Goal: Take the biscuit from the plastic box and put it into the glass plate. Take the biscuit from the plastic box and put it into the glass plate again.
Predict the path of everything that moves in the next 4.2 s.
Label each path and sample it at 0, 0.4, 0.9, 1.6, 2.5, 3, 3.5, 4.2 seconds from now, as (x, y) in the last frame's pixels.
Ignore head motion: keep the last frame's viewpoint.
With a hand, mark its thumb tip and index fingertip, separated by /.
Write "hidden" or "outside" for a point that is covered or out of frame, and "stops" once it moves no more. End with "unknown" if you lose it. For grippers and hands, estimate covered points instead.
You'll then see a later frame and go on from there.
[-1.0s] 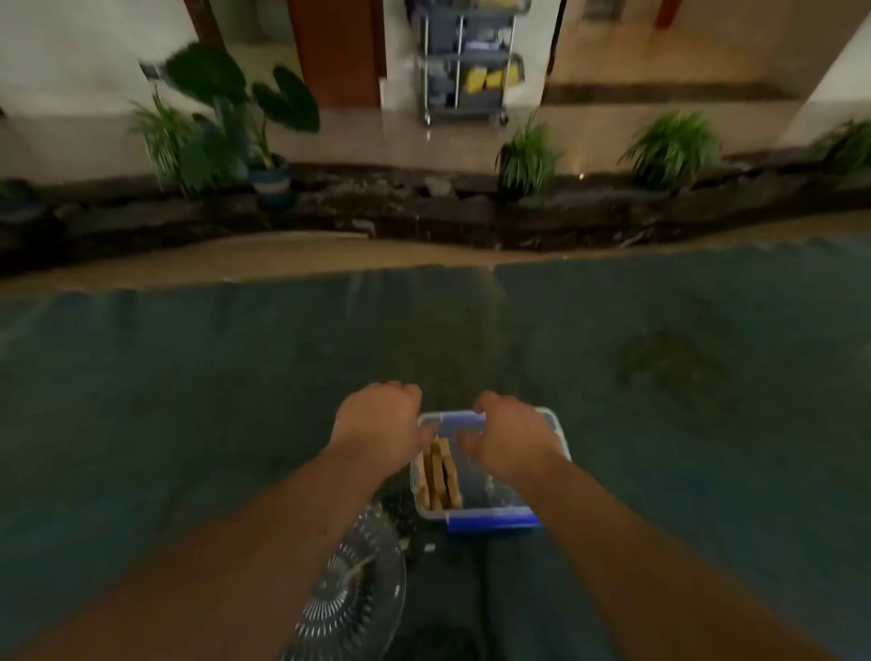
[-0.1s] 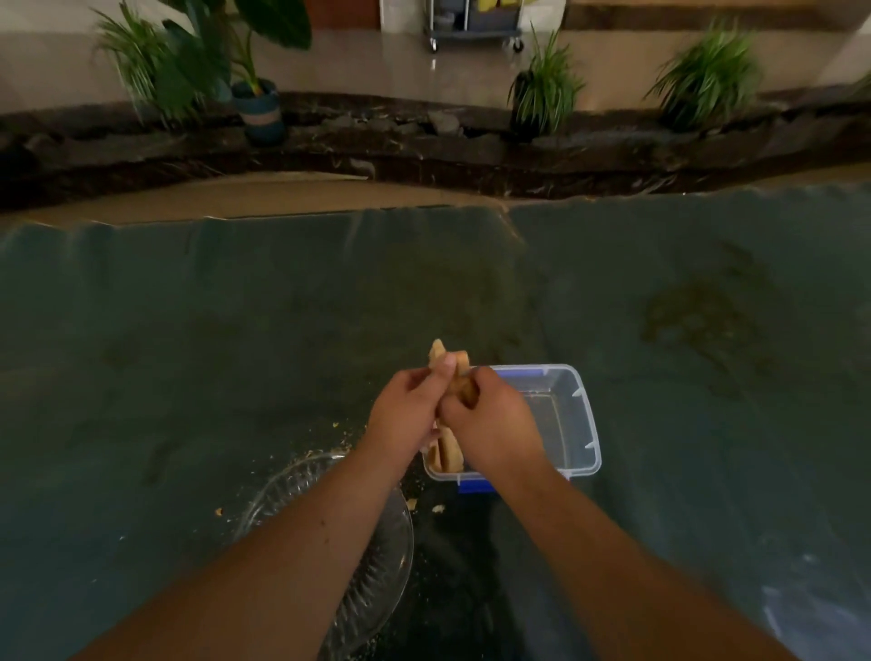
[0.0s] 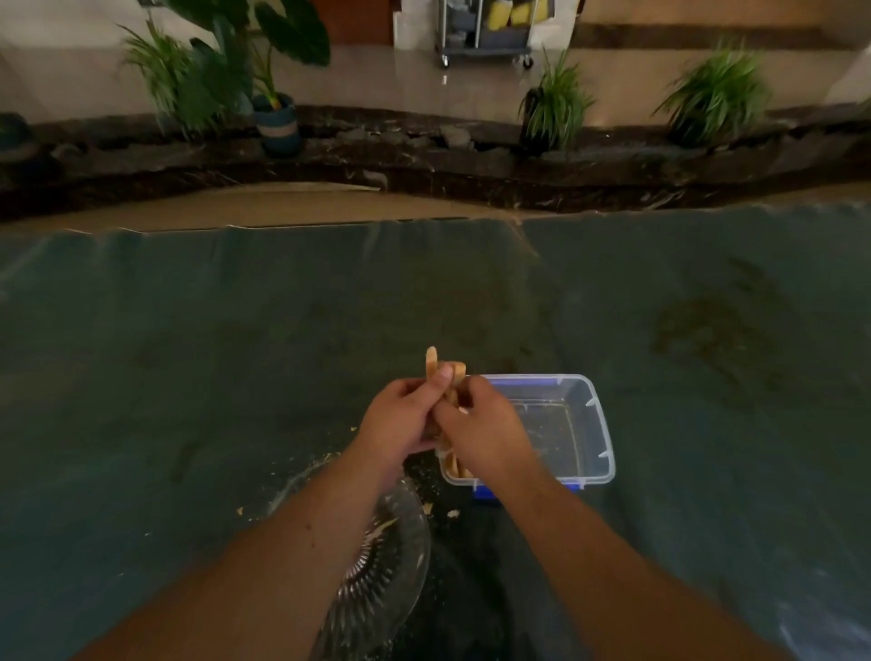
flat square tan biscuit: (433, 368) (310, 498) (310, 517) (302, 512) stops
flat square tan biscuit: (456, 376) (373, 485) (378, 504) (407, 536) (407, 536) (407, 536) hidden hidden
flat square tan biscuit: hidden (445, 441) (445, 441) hidden (470, 465) (478, 460) (478, 466) (330, 490)
flat square tan biscuit: hidden (459, 440) (459, 440) (462, 440) (509, 443) (510, 441) (511, 445) (381, 501)
left hand: (449, 367)/(443, 389) (301, 495)/(304, 494) (320, 555)/(323, 519) (464, 423)/(433, 412) (480, 448)/(465, 414) (490, 434)/(470, 418) (475, 454)/(461, 441) (329, 473)/(336, 445)
right hand: (435, 393)/(443, 400) (375, 477)/(375, 473) (380, 535)/(367, 508) (454, 436)/(453, 386) (515, 426)/(516, 408) (516, 423)/(519, 403) (514, 421)/(512, 407) (401, 474)/(385, 450)

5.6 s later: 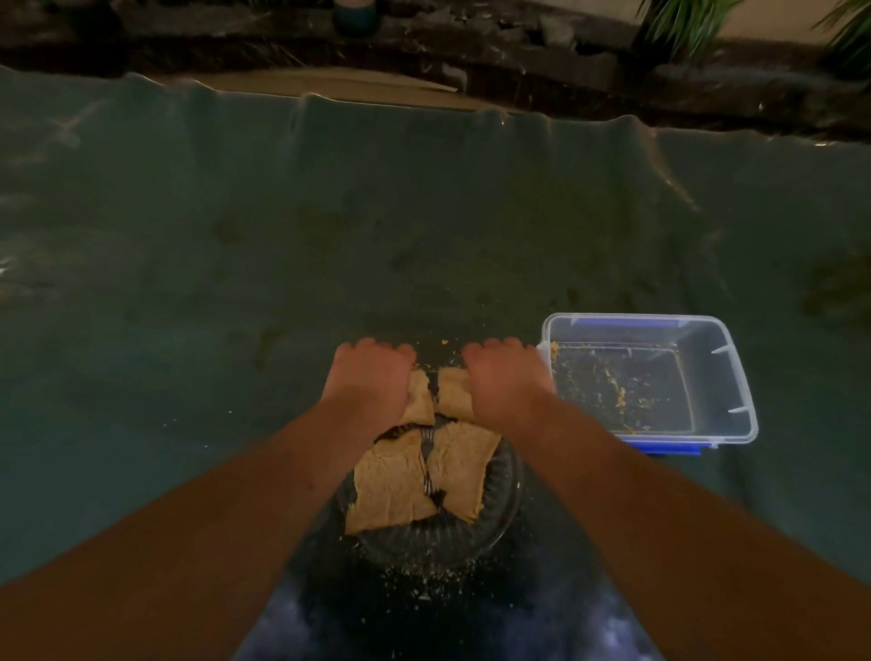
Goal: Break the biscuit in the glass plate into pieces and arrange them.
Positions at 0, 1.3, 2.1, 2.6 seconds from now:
flat square tan biscuit: (411, 398) (395, 420) stops
flat square tan biscuit: (459, 393) (467, 411) stops
flat square tan biscuit: (389, 482) (393, 514) (407, 506) (407, 506)
flat square tan biscuit: (461, 467) (458, 511) (456, 497) (456, 499)
left hand: (405, 389)/(399, 363) (425, 510)/(415, 428) (427, 516)/(408, 440) (424, 513)/(408, 427)
right hand: (483, 386)/(475, 360) (462, 483)/(447, 427) (454, 495)/(450, 441) (446, 486)/(445, 426)

